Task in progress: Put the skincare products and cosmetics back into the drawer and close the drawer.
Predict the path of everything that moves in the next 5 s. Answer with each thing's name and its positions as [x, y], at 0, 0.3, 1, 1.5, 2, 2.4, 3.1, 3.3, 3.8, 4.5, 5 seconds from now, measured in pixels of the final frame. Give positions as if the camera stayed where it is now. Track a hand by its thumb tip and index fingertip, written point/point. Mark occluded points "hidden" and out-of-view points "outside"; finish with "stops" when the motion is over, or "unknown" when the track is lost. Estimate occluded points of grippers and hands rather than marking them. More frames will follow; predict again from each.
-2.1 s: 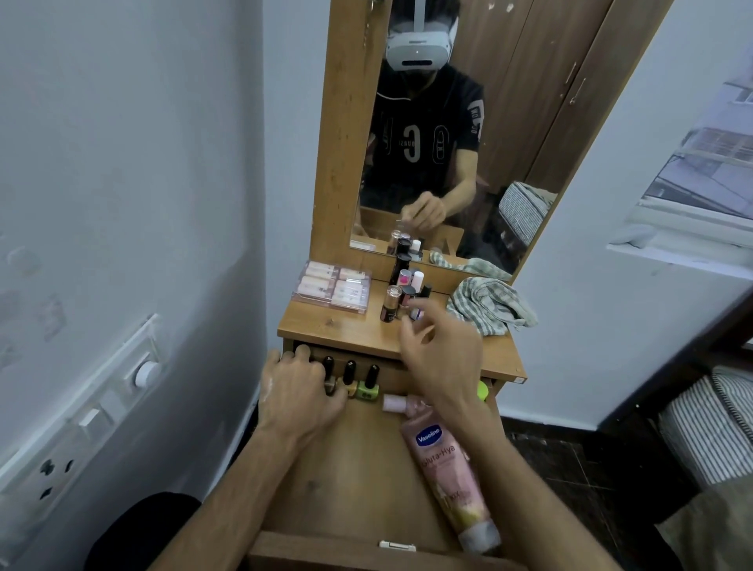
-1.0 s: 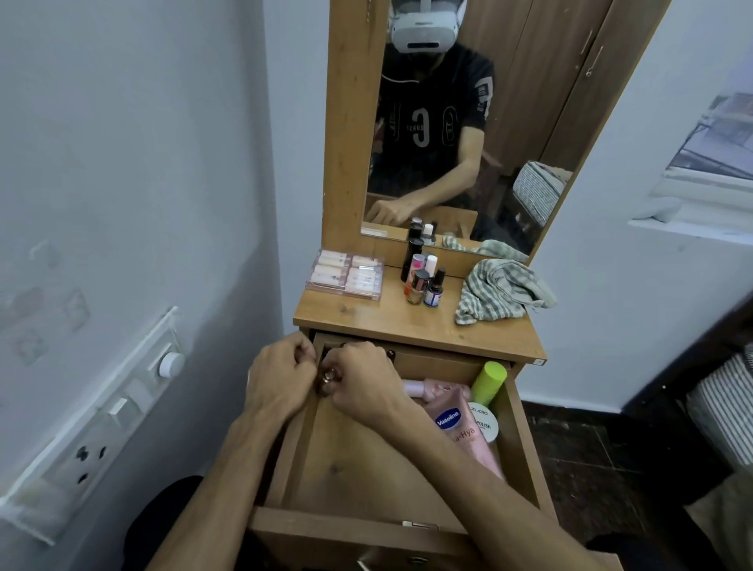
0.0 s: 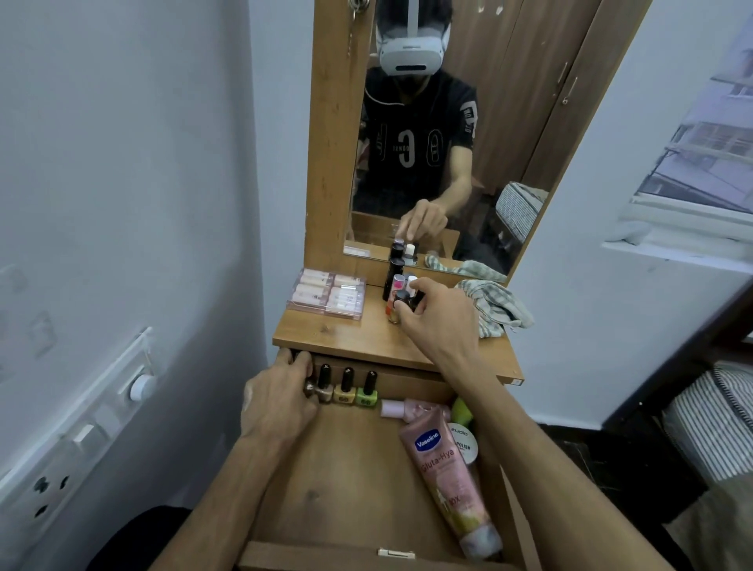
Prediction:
brown nail polish bottle with dark cap: [400, 305] [397, 302] [319, 391] [316, 395] [316, 395] [316, 395] [316, 395] [316, 395] hidden hidden hidden
orange and pink lip balm tube: [395, 293] [395, 293] [395, 293] [395, 293] [390, 294] [329, 392] [306, 393] [307, 390] hidden hidden hidden
tall black cosmetic bottle: [392, 278] [392, 278] [392, 278] [392, 278] [392, 278] [392, 278] [392, 278] [392, 278] [390, 279] [321, 401] [319, 396]
left hand: [314, 389]/[308, 370] [325, 387]/[309, 373] [319, 397]/[306, 377] [330, 399]/[306, 362] [340, 398]/[308, 369] [332, 407]/[307, 377] [314, 397]/[304, 373] [320, 393]/[307, 372] [325, 398]/[307, 373] [322, 418]/[307, 377] [327, 412]/[307, 370]
right hand: [396, 296]/[409, 279] [392, 298]/[399, 293] [318, 395]/[319, 383] [391, 312]/[388, 302] [390, 277]/[396, 279] [329, 374]/[332, 370] [321, 390]/[309, 373] [390, 299]/[384, 287] [387, 266]/[389, 254] [322, 411]/[314, 389] [336, 376]/[328, 359]

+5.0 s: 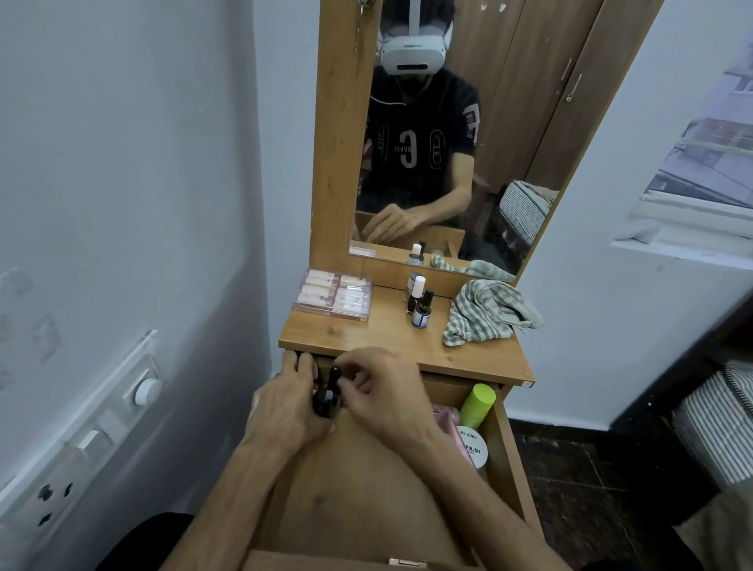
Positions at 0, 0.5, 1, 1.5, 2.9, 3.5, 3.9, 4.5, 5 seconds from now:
small black-capped bottle with blue label: [422, 310] [423, 308] [373, 404] [352, 406] [352, 400] stops
dark nail polish bottle with white cap: [415, 294] [415, 294] [415, 294] [415, 294] [398, 380] [368, 404] stops
small clear glass bottle: [411, 283] [411, 283] [411, 283] [411, 283] [411, 283] [411, 283] [411, 283] [400, 383] [385, 404]
left hand: [335, 416]/[314, 373] [346, 414]/[316, 371] [356, 414]/[316, 372] [352, 414]/[315, 370] [359, 408]/[314, 366] [357, 410]/[315, 367] [360, 407]/[316, 369] [348, 395]/[314, 373] [352, 392]/[316, 375]
right hand: [344, 379]/[336, 362] [422, 295]/[429, 286] [372, 394]/[371, 384] [354, 408]/[352, 382] [399, 366]/[395, 358] [372, 397]/[364, 387] [417, 276]/[425, 257] [399, 378]/[397, 362] [380, 409]/[375, 397]

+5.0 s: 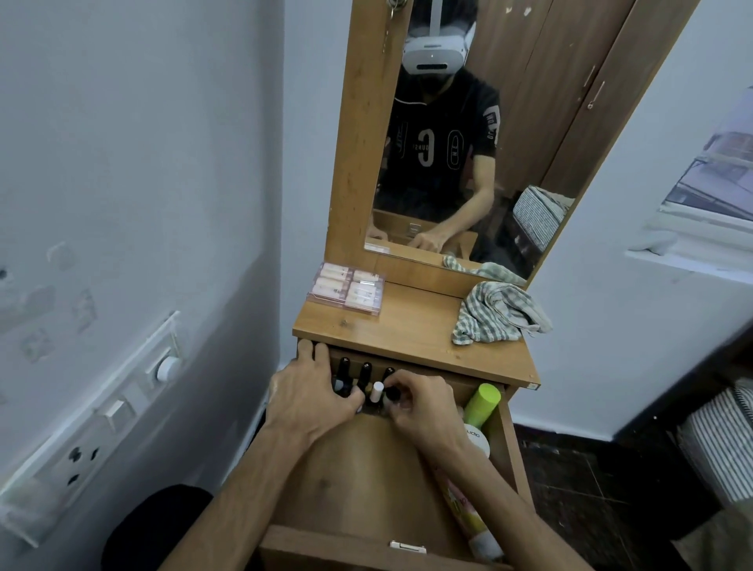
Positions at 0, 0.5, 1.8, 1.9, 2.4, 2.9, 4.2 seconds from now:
clear pink box of press-on nails: [347, 287] [347, 287] [355, 450] [348, 452] [352, 453] [369, 452] hidden
wooden drawer with metal handle: [393, 463] [393, 463] [393, 463] [393, 463] [393, 463] [403, 452] [399, 378]
left hand: [360, 382]/[327, 365] [340, 360]/[320, 371] [356, 458]/[347, 452] [341, 476]/[345, 462] [338, 484]/[342, 467] [377, 556]/[409, 412] [387, 387]/[390, 350]
right hand: [387, 401]/[382, 389] [362, 317]/[370, 285] [367, 463]/[351, 445] [366, 465]/[350, 445] [365, 479]/[358, 452] [411, 544]/[400, 420] [413, 412]/[412, 359]

